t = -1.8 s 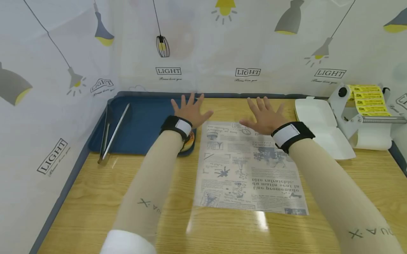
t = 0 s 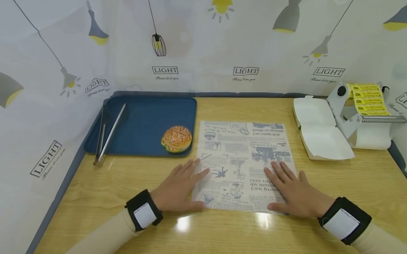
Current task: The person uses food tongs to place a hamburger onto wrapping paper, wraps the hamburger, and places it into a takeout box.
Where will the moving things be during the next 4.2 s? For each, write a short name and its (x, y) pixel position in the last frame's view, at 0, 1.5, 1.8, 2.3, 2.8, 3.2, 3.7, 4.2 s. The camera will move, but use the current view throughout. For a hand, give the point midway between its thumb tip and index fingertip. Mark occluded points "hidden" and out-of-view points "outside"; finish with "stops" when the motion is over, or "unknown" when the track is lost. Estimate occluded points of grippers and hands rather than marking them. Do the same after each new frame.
metal food tongs: (107, 133) (110, 131) (108, 129) (122, 126) (153, 132) (196, 139) (219, 148) (228, 153)
left hand: (207, 184) (112, 131) (110, 131) (124, 131) (153, 139) (192, 146) (214, 156) (223, 173)

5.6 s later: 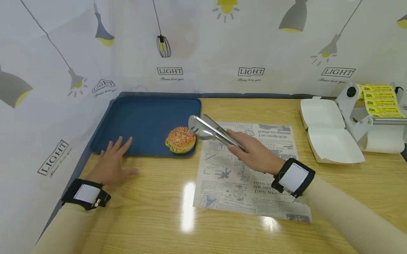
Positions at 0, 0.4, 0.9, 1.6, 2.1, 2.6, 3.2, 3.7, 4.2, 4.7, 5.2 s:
metal food tongs: (219, 134) (210, 130) (205, 137) (207, 137) (227, 136) (272, 151) (285, 156) (289, 156) (282, 132) (237, 126) (223, 135)
sesame bun hamburger: (181, 140) (181, 140) (181, 140) (177, 141) (190, 134) (233, 146) (248, 151) (252, 150) stops
left hand: (141, 153) (142, 156) (142, 156) (142, 156) (142, 156) (143, 156) (143, 156) (143, 156) (143, 155) (188, 140) (213, 143)
right hand: (226, 137) (217, 132) (210, 138) (209, 139) (229, 138) (271, 152) (284, 157) (288, 155) (279, 131) (241, 129) (227, 138)

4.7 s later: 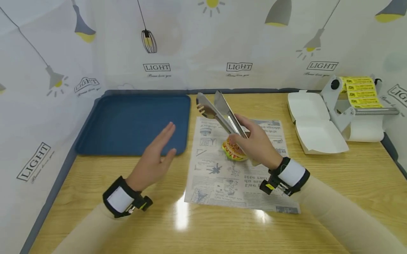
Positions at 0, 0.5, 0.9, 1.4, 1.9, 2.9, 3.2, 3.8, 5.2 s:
metal food tongs: (226, 121) (213, 131) (208, 140) (197, 141) (188, 133) (108, 131) (99, 133) (96, 133) (99, 137)
left hand: (177, 138) (202, 139) (203, 140) (197, 139) (185, 137) (110, 129) (102, 130) (100, 132) (253, 103)
right hand: (230, 125) (217, 134) (218, 131) (212, 136) (227, 139) (271, 182) stops

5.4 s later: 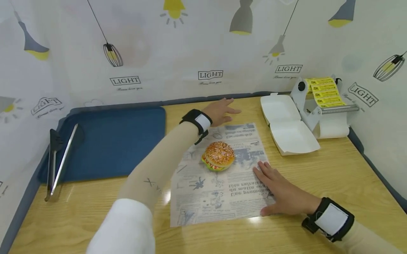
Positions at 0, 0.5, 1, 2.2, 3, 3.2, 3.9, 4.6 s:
newsprint-patterned wrapping paper: (221, 174) (221, 174) (221, 174) (224, 172) (225, 179) (227, 181) stops
left hand: (235, 117) (234, 129) (239, 124) (226, 122) (215, 156) (217, 164) stops

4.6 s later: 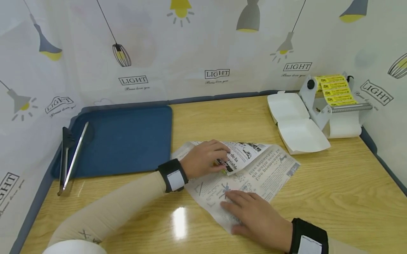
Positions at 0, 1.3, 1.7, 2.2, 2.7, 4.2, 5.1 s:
newsprint-patterned wrapping paper: (235, 179) (235, 165) (232, 163) (232, 164) (232, 166) (235, 169) (244, 174)
left hand: (225, 163) (225, 162) (225, 155) (226, 147) (225, 157) (228, 170) (231, 177)
right hand: (225, 213) (237, 171) (237, 151) (235, 148) (235, 149) (235, 164) (290, 164)

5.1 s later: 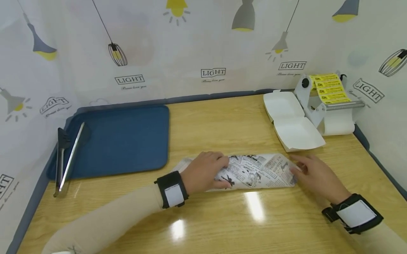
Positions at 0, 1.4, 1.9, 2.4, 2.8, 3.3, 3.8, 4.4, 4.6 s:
newsprint-patterned wrapping paper: (242, 172) (243, 172) (242, 172) (242, 172) (242, 172) (242, 172) (239, 171) (228, 171) (227, 171)
right hand: (286, 162) (285, 174) (276, 180) (267, 172) (255, 168) (254, 163) (252, 163) (240, 171) (239, 170)

